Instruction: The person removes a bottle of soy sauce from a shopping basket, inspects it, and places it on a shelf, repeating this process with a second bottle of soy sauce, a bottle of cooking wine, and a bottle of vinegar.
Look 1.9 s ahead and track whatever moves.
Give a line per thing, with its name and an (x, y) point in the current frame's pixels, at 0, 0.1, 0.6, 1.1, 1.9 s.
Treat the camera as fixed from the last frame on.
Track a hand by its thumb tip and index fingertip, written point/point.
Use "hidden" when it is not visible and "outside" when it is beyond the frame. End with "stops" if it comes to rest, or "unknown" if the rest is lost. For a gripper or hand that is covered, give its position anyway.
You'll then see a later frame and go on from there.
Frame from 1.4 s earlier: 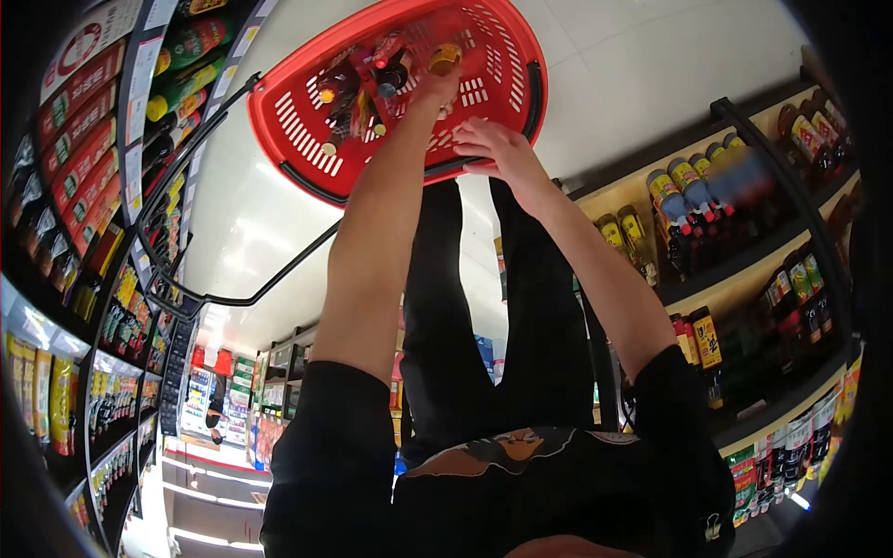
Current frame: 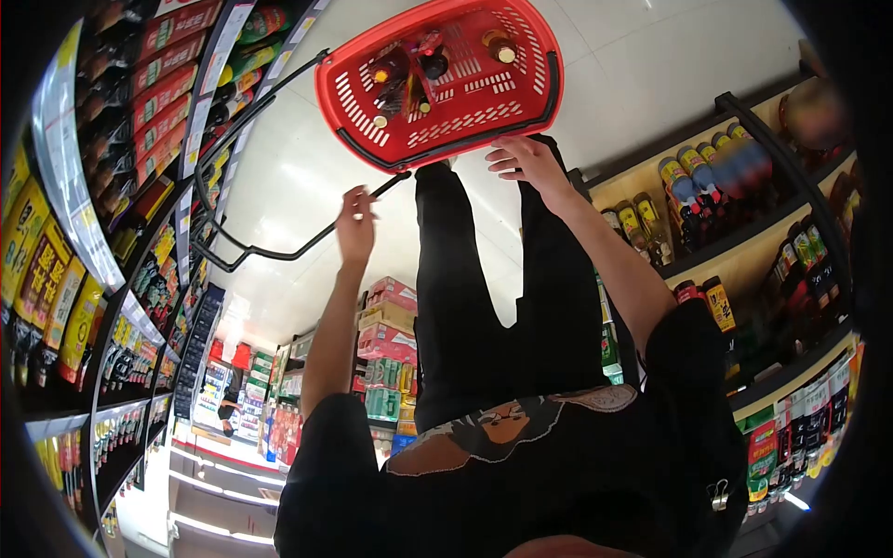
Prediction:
red shopping basket with black pull handle: (440, 81) (440, 81) (440, 81) (450, 81) (528, 51)
left hand: (365, 195)/(366, 189) (318, 224)/(310, 213) (195, 226)/(196, 223) (205, 237)/(219, 255) (240, 215)/(253, 244)
right hand: (505, 138)/(493, 145) (487, 150)/(477, 157) (398, 231)/(388, 231) (418, 240)/(407, 240) (436, 260)/(423, 258)

